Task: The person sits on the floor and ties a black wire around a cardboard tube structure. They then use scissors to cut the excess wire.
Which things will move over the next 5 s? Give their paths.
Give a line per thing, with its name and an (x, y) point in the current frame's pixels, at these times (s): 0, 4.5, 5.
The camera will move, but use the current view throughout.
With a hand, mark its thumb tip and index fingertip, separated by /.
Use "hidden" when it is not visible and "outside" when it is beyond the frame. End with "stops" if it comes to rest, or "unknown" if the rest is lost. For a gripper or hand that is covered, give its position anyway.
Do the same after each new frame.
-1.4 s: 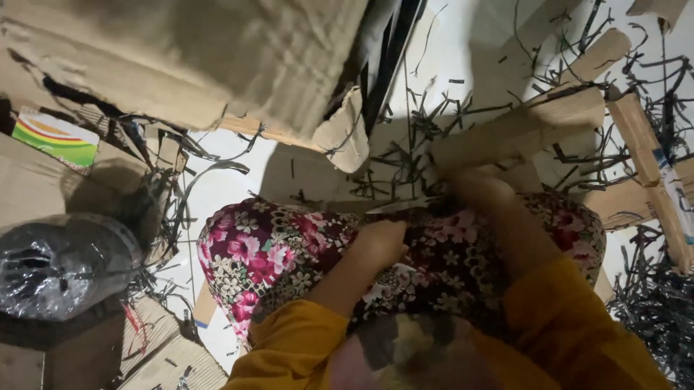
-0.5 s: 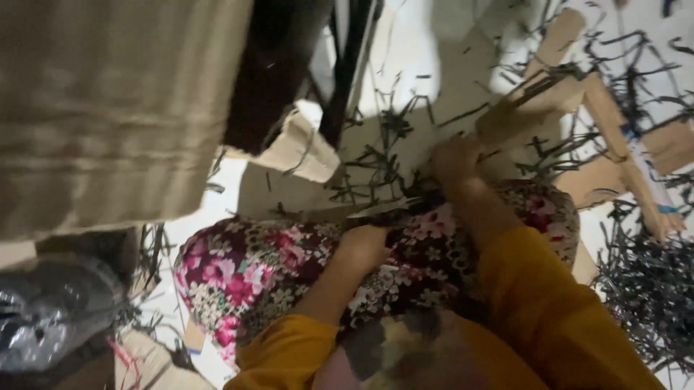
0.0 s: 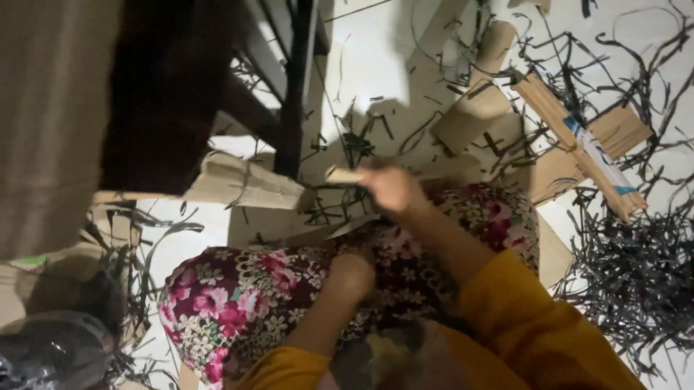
black plastic tie string: hidden (627, 157) (520, 148)
right hand: (366, 181)/(371, 188) (607, 179)/(606, 175) (502, 176)/(503, 158)

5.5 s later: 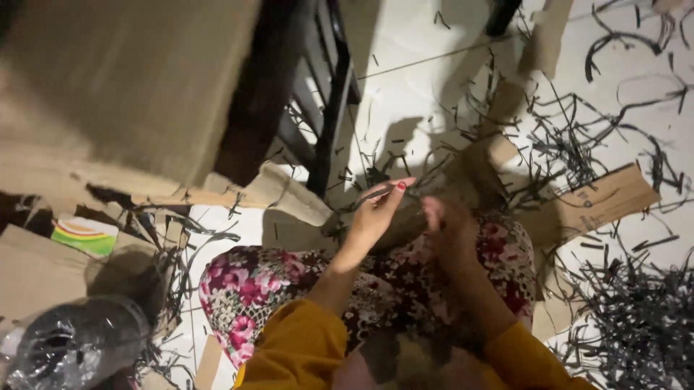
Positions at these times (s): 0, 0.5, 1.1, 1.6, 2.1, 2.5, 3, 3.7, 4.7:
black plastic tie string: (399, 186) (343, 214) (342, 224) (350, 219) (347, 221) (347, 222) (348, 223) (345, 229) (374, 222)
left hand: (407, 182)/(414, 180) (349, 227)/(332, 203) (340, 234)/(338, 218) (344, 236)/(339, 216) (349, 226)/(346, 221) (343, 225)/(343, 220) (342, 227)/(341, 222) (342, 233)/(340, 229) (349, 282)/(344, 292)
right hand: (427, 209)/(426, 198) (350, 222)/(350, 210) (350, 228)/(351, 221) (355, 227)/(362, 218) (354, 241)/(358, 233) (354, 243)/(358, 235) (359, 234)/(360, 228) (354, 238)/(353, 238) (394, 184)/(406, 198)

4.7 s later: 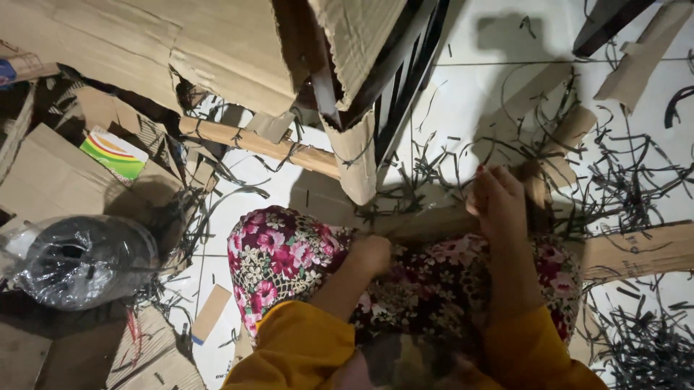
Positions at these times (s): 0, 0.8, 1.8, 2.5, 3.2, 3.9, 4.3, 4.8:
black plastic tie string: (434, 206) (442, 210) (383, 176) (366, 161) stops
left hand: (384, 260)/(378, 269) (433, 229)/(421, 218) (314, 179)/(320, 174) (322, 169)/(320, 148) (310, 185)/(318, 166) (304, 178)/(312, 155) (315, 171)/(319, 152) (315, 181)/(320, 159)
right hand: (477, 170)/(489, 187) (455, 209)/(455, 200) (442, 175)/(441, 175) (399, 179)/(403, 159) (400, 179)/(398, 171) (403, 158)/(403, 165) (390, 162)/(389, 169) (398, 184)/(405, 161)

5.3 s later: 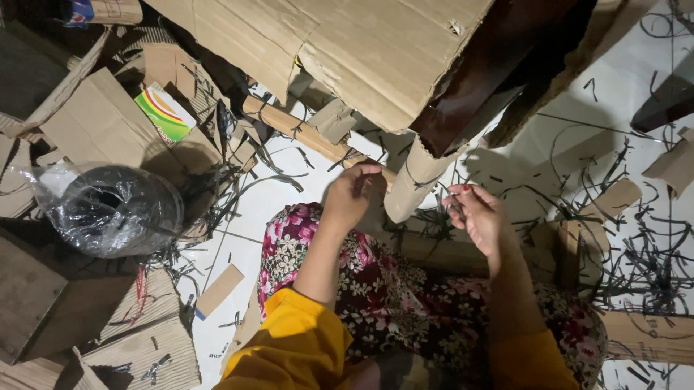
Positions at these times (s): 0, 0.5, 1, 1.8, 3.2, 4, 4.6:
black plastic tie string: (421, 185) (436, 189) (450, 198) (440, 212) (442, 190) (412, 180) (411, 189)
left hand: (368, 188)/(380, 174) (371, 188)/(379, 174) (384, 194)/(389, 182) (436, 231)/(432, 202) (392, 183)/(388, 178) (359, 169)/(361, 150) (388, 211)/(375, 211)
right hand: (466, 187)/(451, 188) (465, 206)/(465, 192) (463, 208)/(468, 173) (448, 225)/(447, 195) (500, 197)/(505, 200) (443, 179)/(438, 177) (433, 188)/(430, 185)

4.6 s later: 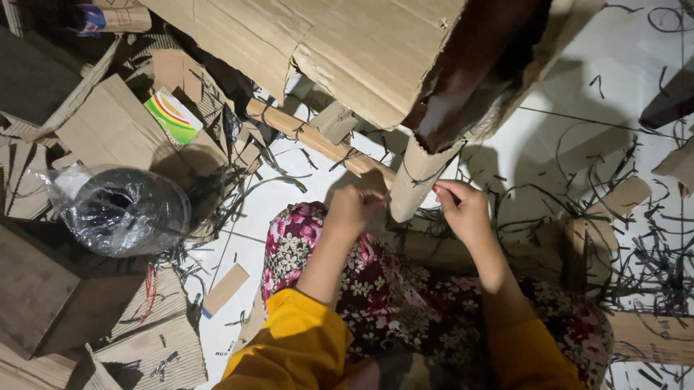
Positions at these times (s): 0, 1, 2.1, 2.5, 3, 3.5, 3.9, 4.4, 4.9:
black plastic tie string: (412, 188) (414, 210) (410, 217) (409, 207) (402, 208) (403, 203) (408, 214) stops
left hand: (390, 211)/(376, 211) (410, 211)/(409, 215) (412, 227)/(410, 223) (383, 221)/(393, 222) (377, 208)/(387, 211) (377, 202)/(387, 205) (403, 224)/(405, 228) (411, 209)/(407, 223) (407, 213)/(404, 216)
right hand: (434, 188)/(431, 185) (422, 215)/(418, 217) (415, 219)/(411, 221) (431, 197)/(428, 201) (412, 220)/(407, 222) (429, 200)/(424, 204) (420, 217)/(415, 220) (415, 221)/(412, 221) (418, 213)/(411, 218)

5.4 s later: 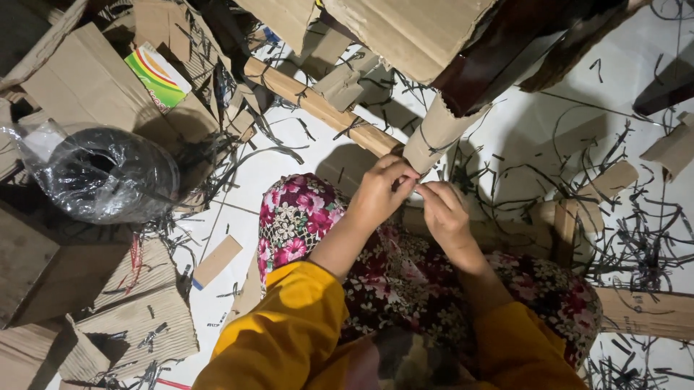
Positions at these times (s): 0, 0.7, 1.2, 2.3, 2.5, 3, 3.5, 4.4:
left hand: (415, 177)/(416, 175) (410, 183)/(401, 173) (408, 184)/(391, 172) (408, 185)/(390, 173) (408, 185)/(389, 173) (404, 184)/(389, 174) (401, 185)/(383, 174) (385, 171)/(388, 174)
right hand: (425, 187)/(416, 187) (420, 184)/(411, 187) (414, 189)/(411, 191) (414, 191)/(409, 193) (414, 192)/(410, 193) (406, 188)/(411, 185) (415, 190)/(408, 188) (411, 190)/(411, 191)

